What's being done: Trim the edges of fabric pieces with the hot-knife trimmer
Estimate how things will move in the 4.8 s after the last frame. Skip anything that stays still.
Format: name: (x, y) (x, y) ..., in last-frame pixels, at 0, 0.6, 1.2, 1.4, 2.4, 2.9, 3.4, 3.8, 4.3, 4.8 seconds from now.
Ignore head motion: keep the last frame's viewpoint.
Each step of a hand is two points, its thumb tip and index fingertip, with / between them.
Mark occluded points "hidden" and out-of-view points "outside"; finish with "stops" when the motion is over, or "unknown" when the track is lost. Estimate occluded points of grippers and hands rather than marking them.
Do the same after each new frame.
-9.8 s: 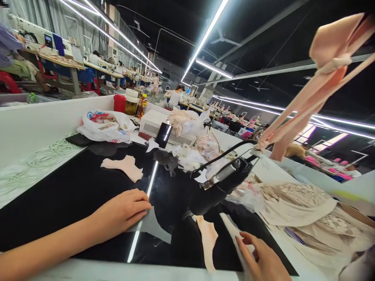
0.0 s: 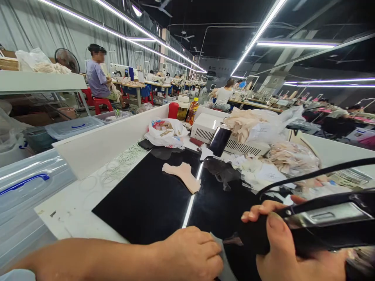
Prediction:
black hot-knife trimmer: (313, 225) (313, 226) (306, 219) (304, 219) (310, 220) outside outside outside outside outside
sheer grey fabric piece: (223, 258) (222, 257) (222, 257) (221, 256) (223, 260) (227, 271) outside outside outside outside
left hand: outside/(211, 264) outside/(210, 262) outside/(209, 262) (224, 279)/(210, 262) outside/(213, 264) outside/(218, 269) outside/(227, 279) outside outside outside
right hand: (263, 207)/(291, 200) (265, 209)/(291, 203) (257, 206)/(278, 199) (257, 205)/(278, 198) (262, 203)/(283, 195) (326, 268)/(351, 255) outside outside outside unknown

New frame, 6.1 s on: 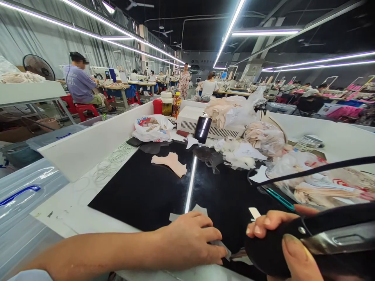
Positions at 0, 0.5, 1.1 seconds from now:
black hot-knife trimmer: (321, 242) (323, 229) (236, 185)
sheer grey fabric piece: (219, 245) (215, 236) (185, 212)
left hand: (222, 261)/(222, 252) (223, 260)/(224, 249) (174, 219)/(177, 206)
right hand: (277, 225)/(293, 211) (276, 217)/(303, 202) (205, 184)/(228, 172)

